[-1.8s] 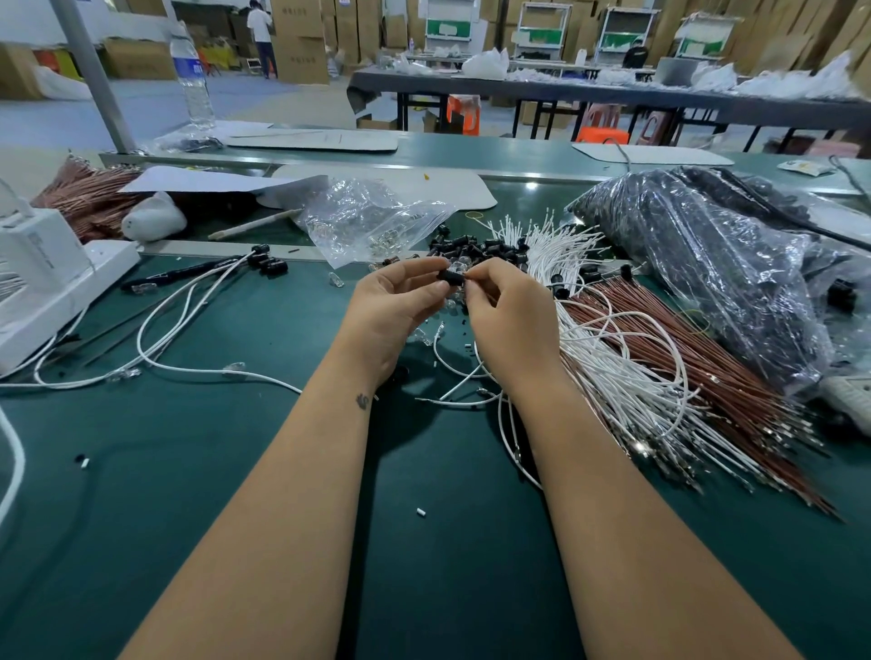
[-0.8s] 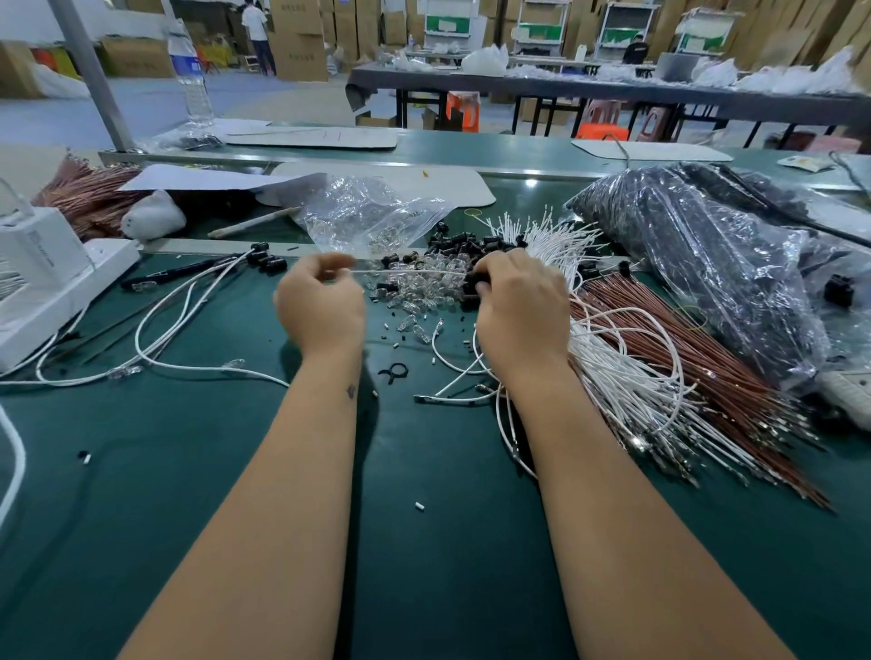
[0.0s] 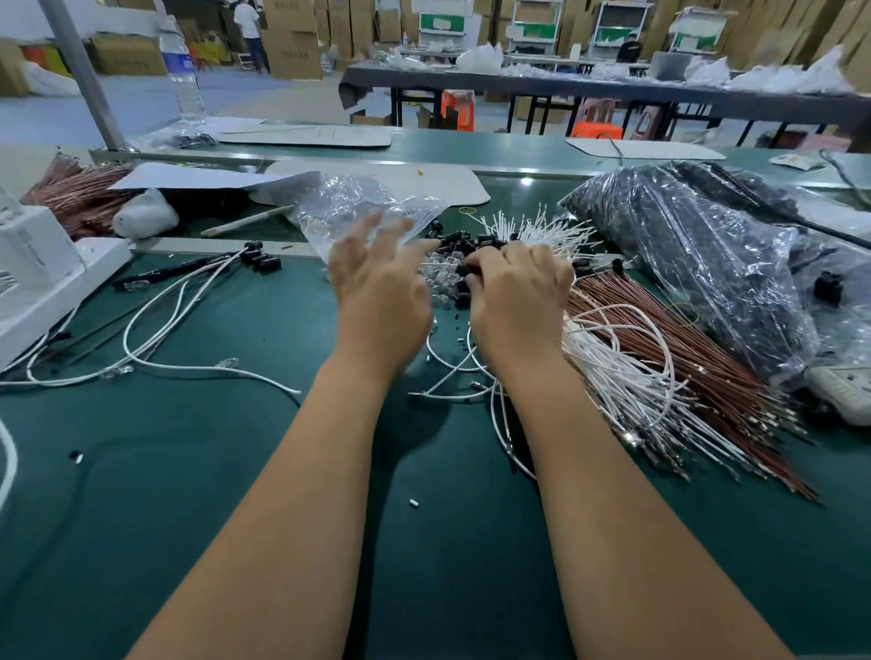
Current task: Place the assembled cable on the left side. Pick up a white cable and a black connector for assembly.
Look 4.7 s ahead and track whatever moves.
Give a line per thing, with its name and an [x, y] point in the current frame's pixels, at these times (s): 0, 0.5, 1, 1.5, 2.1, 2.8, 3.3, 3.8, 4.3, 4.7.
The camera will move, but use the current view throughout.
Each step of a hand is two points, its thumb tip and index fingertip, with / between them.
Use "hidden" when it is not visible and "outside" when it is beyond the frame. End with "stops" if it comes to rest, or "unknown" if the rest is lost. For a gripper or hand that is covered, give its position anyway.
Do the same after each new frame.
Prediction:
black connector: [467, 271] [478, 276] [491, 284] [444, 282] [443, 281] [451, 272] [447, 272] [474, 283] [484, 295] [480, 291]
white cable: [354, 305] [295, 319] [273, 332] [268, 352] [261, 346] [266, 345] [264, 345] [280, 346] [287, 345] [288, 345]
left hand: [407, 280]/[427, 244] [371, 283]/[388, 263] [357, 275]/[367, 287] [430, 278]/[435, 275] [428, 274]/[430, 300] [436, 277]/[440, 273] [446, 277]/[445, 278] [459, 280]/[461, 281] [469, 292]/[470, 295] [465, 284]/[465, 290]
right hand: [480, 268]/[475, 257] [489, 273]/[476, 262] [507, 291]/[492, 279] [451, 283]/[447, 271] [463, 270]/[460, 269] [467, 263]/[461, 263] [449, 268]/[446, 267] [576, 248]/[566, 252] [601, 311]/[606, 310] [595, 307]/[595, 302]

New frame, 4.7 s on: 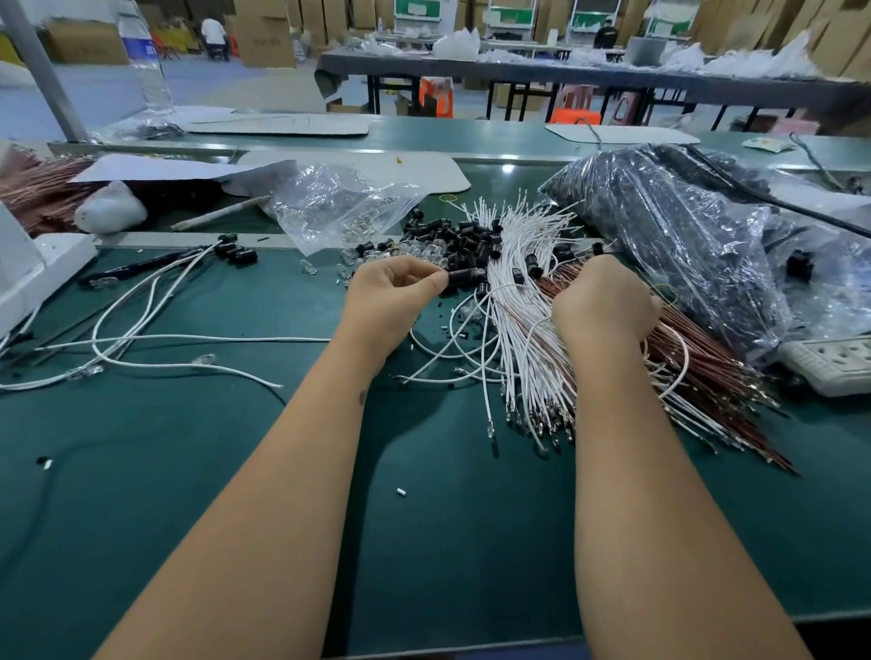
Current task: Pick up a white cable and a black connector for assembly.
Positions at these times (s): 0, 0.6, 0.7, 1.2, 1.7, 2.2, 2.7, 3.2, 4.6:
black connector: [461, 278] [405, 266] [407, 269] [416, 274] [420, 266] [433, 264] [428, 262] [435, 262] [437, 271]
white cable: [265, 339] [231, 355] [228, 357] [229, 356] [232, 350] [233, 347] [235, 348] [238, 346] [240, 318]
brown cable: hidden [439, 266] [440, 269] [438, 275] [442, 265] hidden hidden hidden [309, 296]
left hand: [446, 272]/[446, 277] [390, 262]/[392, 262] [392, 264]/[396, 266] [403, 266]/[408, 272] [404, 260]/[411, 267] [419, 269]/[419, 265] [415, 268]/[415, 264] [417, 271]/[424, 259] [414, 273]/[415, 267]
right hand: [576, 290]/[576, 286] [454, 265]/[441, 261] [467, 264]/[447, 259] [453, 270]/[432, 267] [458, 269]/[442, 248] [472, 252]/[455, 251] [468, 262]/[449, 236] [433, 265]/[427, 250] [437, 272]/[427, 261]

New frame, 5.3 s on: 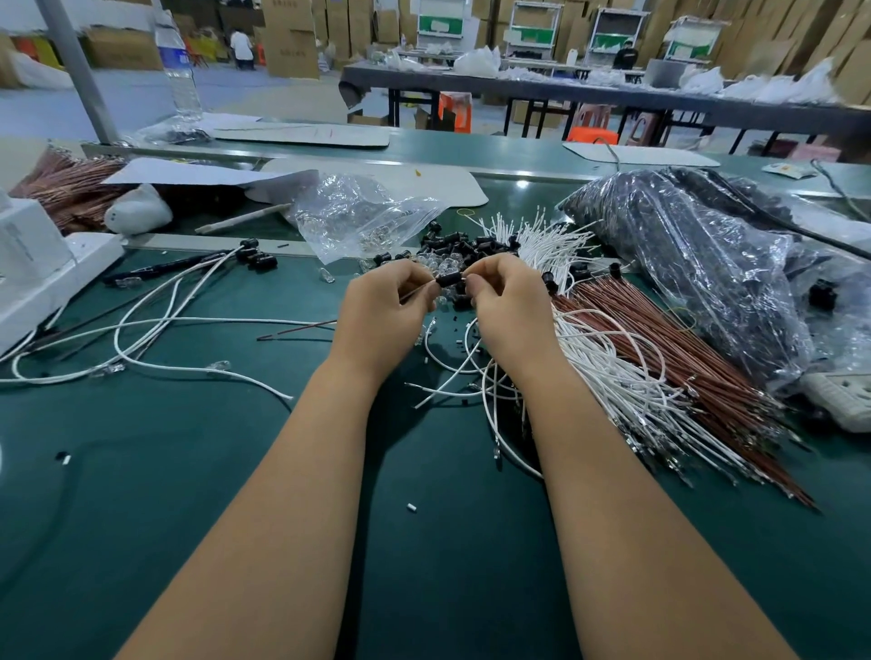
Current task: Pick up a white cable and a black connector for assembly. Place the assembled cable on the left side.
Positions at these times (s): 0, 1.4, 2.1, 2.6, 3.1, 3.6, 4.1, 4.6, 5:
black connector: [449, 279] [451, 282] [454, 281] [449, 275] [442, 278] [444, 276] [437, 294] [422, 259] [395, 258]
white cable: [261, 320] [264, 327] [265, 326] [266, 330] [265, 332] [263, 338] [261, 326] [253, 315] [249, 312]
brown cable: [327, 323] [329, 336] [328, 338] [327, 345] [323, 352] [321, 352] [321, 340] [306, 332] [295, 338]
left hand: [434, 287]/[434, 291] [438, 294]/[438, 303] [437, 290]/[440, 296] [436, 284]/[436, 291] [437, 284]/[432, 290] [446, 291]/[445, 294] [440, 294]/[434, 297] [410, 272]/[408, 280] [383, 267]/[387, 270]
right hand: [471, 273]/[464, 274] [473, 274]/[464, 269] [475, 271]/[465, 269] [469, 272]/[466, 267] [445, 279]/[453, 284] [442, 274]/[443, 274] [440, 278]/[440, 293] [450, 267]/[435, 259] [416, 327]/[402, 320]

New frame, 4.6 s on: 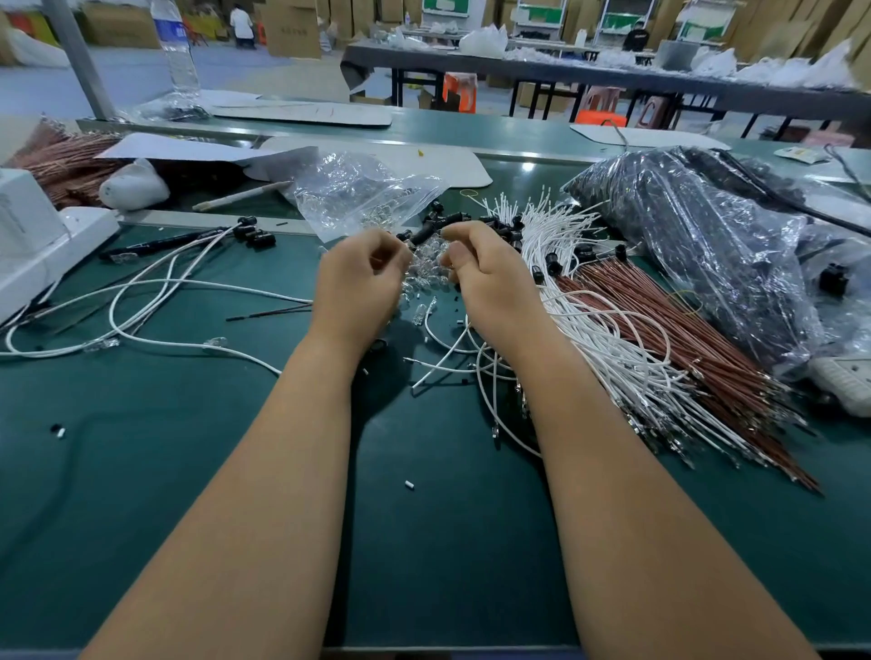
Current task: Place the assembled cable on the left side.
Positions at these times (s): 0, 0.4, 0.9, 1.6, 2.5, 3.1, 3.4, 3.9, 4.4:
black connector: [423, 235] [396, 235] [413, 232] [440, 254] [444, 264] [444, 268] [445, 262] [449, 269] [445, 263]
brown cable: [305, 309] [293, 315] [306, 300] [319, 297] stops
small clear plastic insert: hidden hidden [437, 261] [458, 243] [458, 260] [457, 264] [457, 257] [462, 265] [463, 262]
left hand: [411, 249]/[409, 257] [383, 243]/[387, 246] [411, 237]/[416, 230] [423, 260]/[433, 262] [429, 264]/[431, 268] [431, 269]/[431, 274] [430, 263]/[432, 274] [436, 271]/[435, 273] [432, 266]/[432, 265]
right hand: [452, 243]/[437, 235] [417, 306]/[403, 299] [434, 263]/[434, 268] [465, 240]/[460, 242] [461, 259]/[458, 261] [457, 260]/[457, 265] [460, 257]/[457, 254] [467, 259]/[461, 266] [473, 253]/[468, 256]

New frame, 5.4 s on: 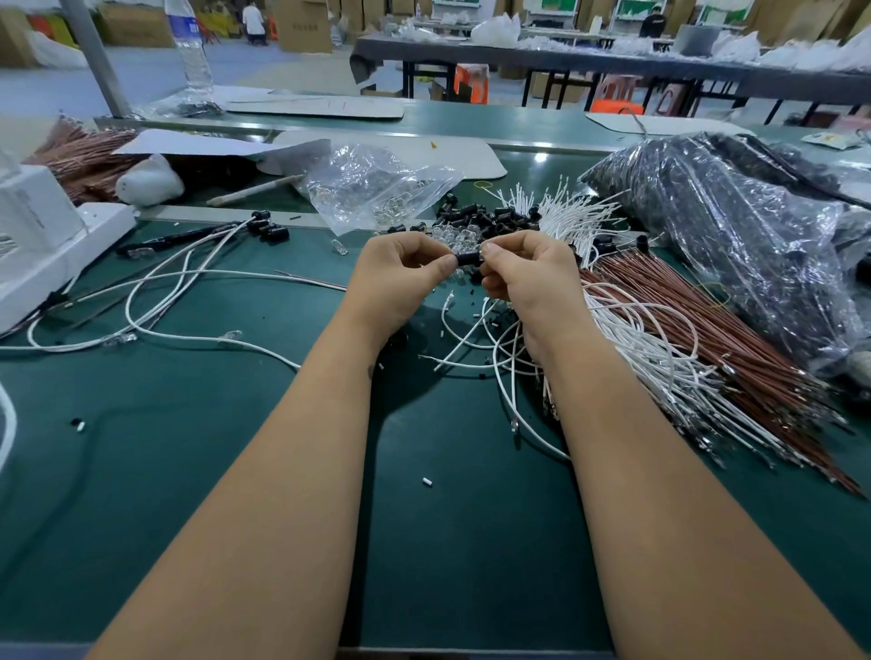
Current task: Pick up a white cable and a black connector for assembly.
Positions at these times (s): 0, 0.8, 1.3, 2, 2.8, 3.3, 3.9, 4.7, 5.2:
black connector: [468, 259] [462, 261] [455, 245] [422, 199] [463, 244] [466, 255] [458, 257] [466, 253] [477, 250]
small clear plastic insert: [483, 254] [476, 259] [500, 230] [476, 227] [483, 238] [480, 250] [470, 256] [477, 249] [484, 243]
left hand: [454, 259]/[454, 260] [450, 260]/[451, 266] [442, 245]/[446, 254] [423, 207]/[426, 199] [447, 246]/[455, 251] [449, 253]/[454, 268] [441, 249]/[442, 263] [450, 253]/[449, 268] [468, 252]/[461, 266]
right hand: [485, 247]/[483, 251] [478, 253]/[477, 263] [510, 222]/[501, 226] [479, 236]/[474, 231] [488, 234]/[484, 238] [482, 243]/[482, 244] [470, 254]/[474, 263] [478, 239]/[478, 250] [485, 232]/[480, 236]

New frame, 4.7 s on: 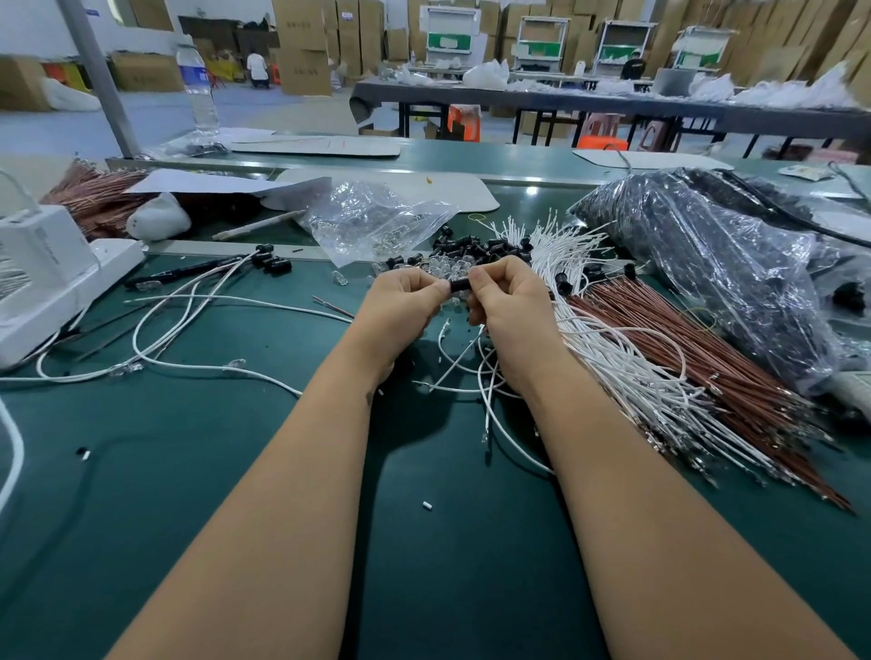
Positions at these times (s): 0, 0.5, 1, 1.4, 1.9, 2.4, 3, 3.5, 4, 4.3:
black connector: [460, 284] [471, 282] [471, 272] [462, 281] [432, 258] [449, 276] [450, 285] [451, 289] stops
white cable: [286, 306] [290, 313] [286, 313] [272, 313] [263, 322] [271, 335] [271, 330] stops
brown cable: [348, 314] [350, 323] [344, 321] hidden hidden hidden [329, 334] stops
small clear plastic insert: [471, 280] [477, 275] [479, 268] [471, 273] [467, 254] [469, 268] [469, 281] stops
left hand: [445, 285]/[445, 299] [462, 284]/[456, 297] [462, 274]/[453, 289] [453, 284]/[447, 295] [419, 270]/[432, 271] [434, 282]/[446, 282] [434, 286]/[444, 289] [438, 288]/[443, 295] [442, 294]/[446, 298] [444, 294]/[446, 298]
right hand: [472, 271]/[472, 282] [478, 264]/[473, 268] [482, 262]/[471, 265] [471, 267]/[463, 271] [470, 256]/[463, 255] [476, 264]/[467, 270] [474, 276]/[473, 283] stops

